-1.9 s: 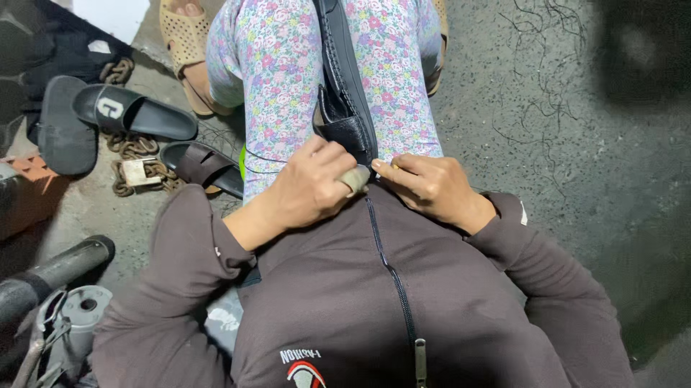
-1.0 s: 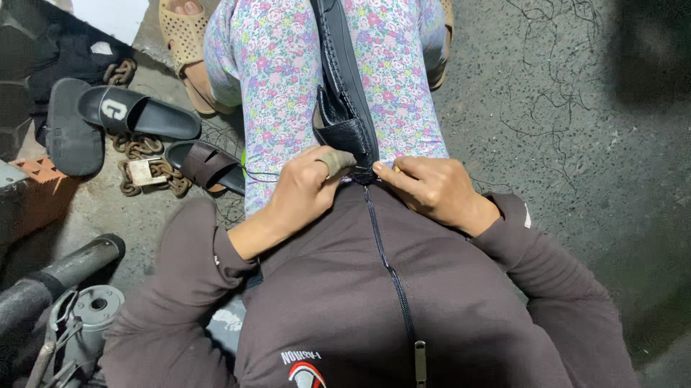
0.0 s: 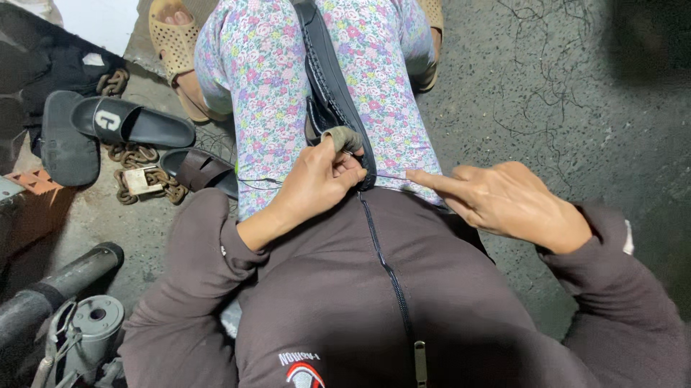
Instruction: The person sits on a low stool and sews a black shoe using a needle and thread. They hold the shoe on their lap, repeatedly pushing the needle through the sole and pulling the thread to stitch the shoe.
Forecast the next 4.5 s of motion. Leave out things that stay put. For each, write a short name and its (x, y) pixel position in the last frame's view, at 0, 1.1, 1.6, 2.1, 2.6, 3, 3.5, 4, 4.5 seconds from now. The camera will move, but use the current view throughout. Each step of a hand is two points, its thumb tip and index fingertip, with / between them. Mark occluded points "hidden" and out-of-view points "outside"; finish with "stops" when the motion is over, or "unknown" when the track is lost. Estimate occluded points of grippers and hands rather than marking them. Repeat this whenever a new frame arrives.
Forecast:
wooden-handled sewing awl: hidden hidden hidden hidden (394, 202) (401, 215) (402, 202) (403, 189) (404, 176)
black sewing thread: (389, 177) (381, 183) (381, 187) (385, 191) (363, 205) (379, 212) (423, 213) (414, 192) (378, 202)
left hand: (360, 172)/(358, 155) (341, 182)/(325, 186) (344, 180)/(322, 184) (345, 180)/(320, 186) (342, 189)/(325, 194) (339, 193)/(325, 200) (337, 185)/(322, 181) (351, 191)/(316, 189) (357, 191)/(322, 190)
right hand: (447, 200)/(410, 174) (400, 180)/(393, 173) (398, 179)/(396, 171) (405, 185)/(405, 177) (368, 205)/(363, 205) (378, 215)/(382, 221) (501, 219)/(496, 212) (613, 158)/(631, 148) (377, 183)/(376, 163)

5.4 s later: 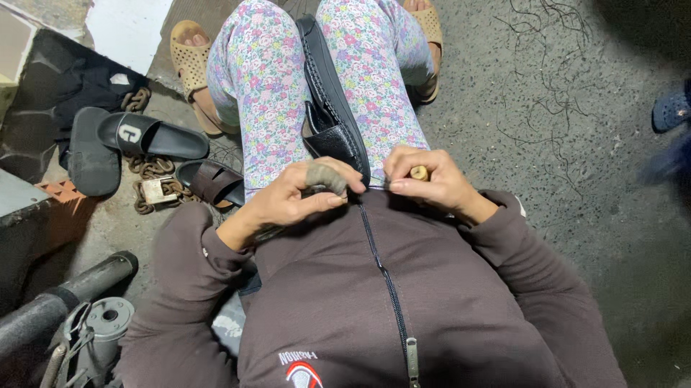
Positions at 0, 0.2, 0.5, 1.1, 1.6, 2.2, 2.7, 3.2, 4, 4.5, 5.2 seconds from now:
black leather sandal with stitched sole: (330, 103) (329, 102) (325, 80) (335, 95) (335, 105) (326, 98) (324, 96) (320, 92) (317, 92) (317, 93) (312, 95)
wooden-handled sewing awl: (419, 172) (426, 159) (433, 149) (461, 145) (431, 158) (378, 148) (368, 161) hidden hidden hidden hidden
black sewing thread: (377, 188) (377, 185) (392, 143) (397, 151) (387, 168) (358, 127) (358, 127) (358, 127) (358, 127) (358, 127) hidden
left hand: (341, 200)/(343, 202) (340, 192)/(343, 193) (391, 150)/(394, 150) (349, 168)/(355, 173) (353, 183)/(343, 159) (353, 179)/(328, 145) (337, 182)/(318, 151) (316, 181)/(309, 159) (323, 176)/(312, 156) (327, 176)/(315, 155) (326, 179)/(313, 164)
right hand: (390, 187)/(395, 190) (404, 173)/(409, 183) (417, 157)/(416, 173) (425, 149)/(426, 152) (403, 164)/(398, 153) (351, 172)/(349, 152) (362, 173)/(346, 145) (348, 174)/(325, 155) (348, 174)/(323, 157) (354, 171)/(323, 159) (349, 160)/(322, 159)

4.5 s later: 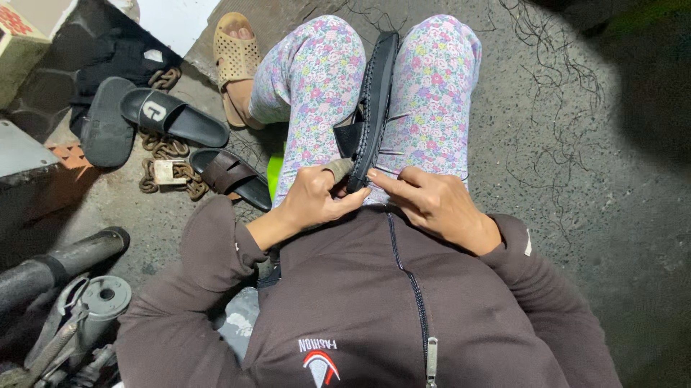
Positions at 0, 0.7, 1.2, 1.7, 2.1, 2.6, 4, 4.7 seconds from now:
black sewing thread: (410, 154) hidden hidden hidden hidden (345, 187) hidden (397, 175)
left hand: (363, 191)/(355, 169) (364, 194)/(351, 177) (366, 187)/(336, 193) (362, 186)/(331, 196) (363, 187)/(330, 195) (338, 182)/(348, 178) (366, 210)/(376, 211) (374, 209)/(383, 203)
right hand: (395, 192)/(370, 176) (391, 181)/(367, 176) (379, 181)/(359, 173) (376, 178)/(358, 171) (368, 178)/(357, 172) (388, 181)/(380, 176) (396, 191)/(382, 181) (429, 197)/(398, 183)

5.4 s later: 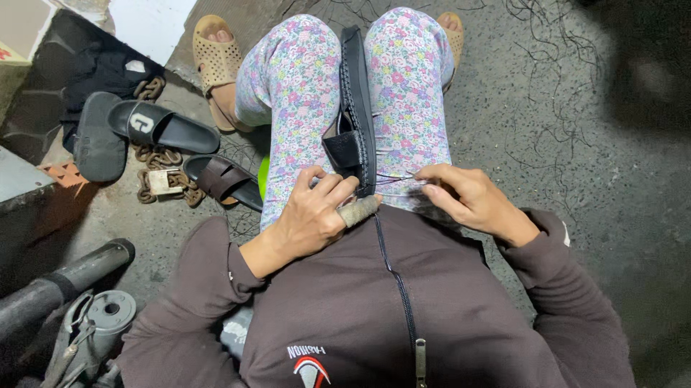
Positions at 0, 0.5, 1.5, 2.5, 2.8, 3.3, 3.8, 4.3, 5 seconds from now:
wooden-handled sewing awl: hidden hidden hidden (405, 176) (426, 196) (410, 236) hidden hidden hidden
black sewing thread: (397, 178) (392, 178) (414, 172) (390, 173) (397, 179) (410, 177) (417, 155) stops
left hand: (358, 199)/(375, 200) (360, 201)/(373, 201) (364, 190)/(380, 195) (363, 206)/(377, 197) (364, 203)/(381, 197) (382, 208)/(368, 161) (361, 195)/(340, 145) (353, 192)/(335, 144) (355, 194)/(335, 147)
right hand: (427, 190)/(412, 175) (410, 192)/(406, 188) (583, 167)/(604, 170) (397, 179)/(393, 175) (409, 196)/(401, 192) (384, 240)/(374, 242) (395, 199)/(375, 172) (385, 193)/(363, 175) (384, 191)/(362, 176)

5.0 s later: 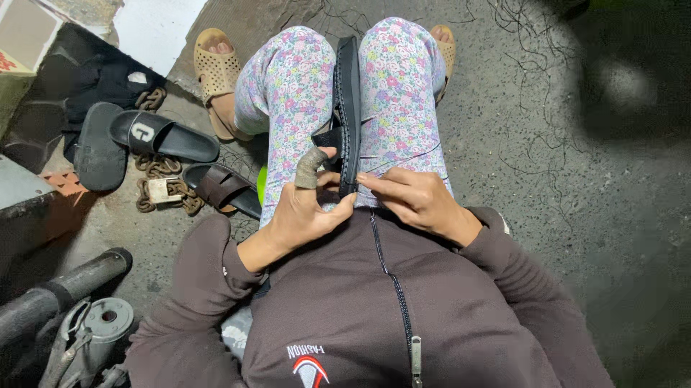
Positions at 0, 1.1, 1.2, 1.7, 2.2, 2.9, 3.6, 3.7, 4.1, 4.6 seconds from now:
black leather sandal with stitched sole: (345, 119) (338, 119) (339, 119) (347, 123) (347, 122) (354, 119) (354, 122) (354, 122) (354, 120) (350, 139)
black sewing thread: (410, 156) hidden hidden (373, 180) (379, 177) (407, 218) (371, 218) (367, 215) (358, 211) (344, 194)
left hand: (352, 196)/(333, 150) (347, 196)/(330, 165) (350, 197)/(330, 153) (360, 190)/(332, 143) (349, 167)/(317, 119) (361, 181)/(338, 143) (363, 197)/(366, 190) (353, 188)/(358, 183) (356, 175)/(363, 168) (338, 190)/(346, 183)
right hand: (380, 193)/(359, 179) (353, 185)/(344, 180) (355, 185)/(349, 179) (388, 200)/(384, 192) (397, 198)/(394, 180) (466, 249)/(466, 249) (391, 264)/(377, 273) (386, 255)/(372, 262) (382, 179)/(369, 163) (374, 200)/(363, 190)

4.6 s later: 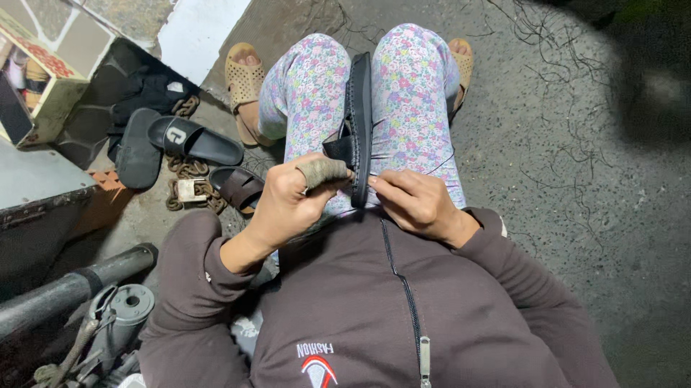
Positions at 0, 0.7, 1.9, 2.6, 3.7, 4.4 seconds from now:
wooden-handled sewing awl: hidden (385, 184) hidden hidden (437, 194) (438, 189)
black sewing thread: (351, 185) (441, 164) (441, 165) (401, 179) (397, 177) (405, 179)
left hand: (344, 179)/(351, 171) (340, 185)/(342, 181) (344, 202)/(354, 192) (366, 215)/(361, 214) (359, 212)/(371, 201) (371, 201)/(379, 199)
right hand: (381, 194)/(370, 182) (379, 192)/(366, 186) (380, 197)/(365, 188) (453, 204)/(423, 186) (425, 201)/(417, 173) (434, 196)/(423, 167)

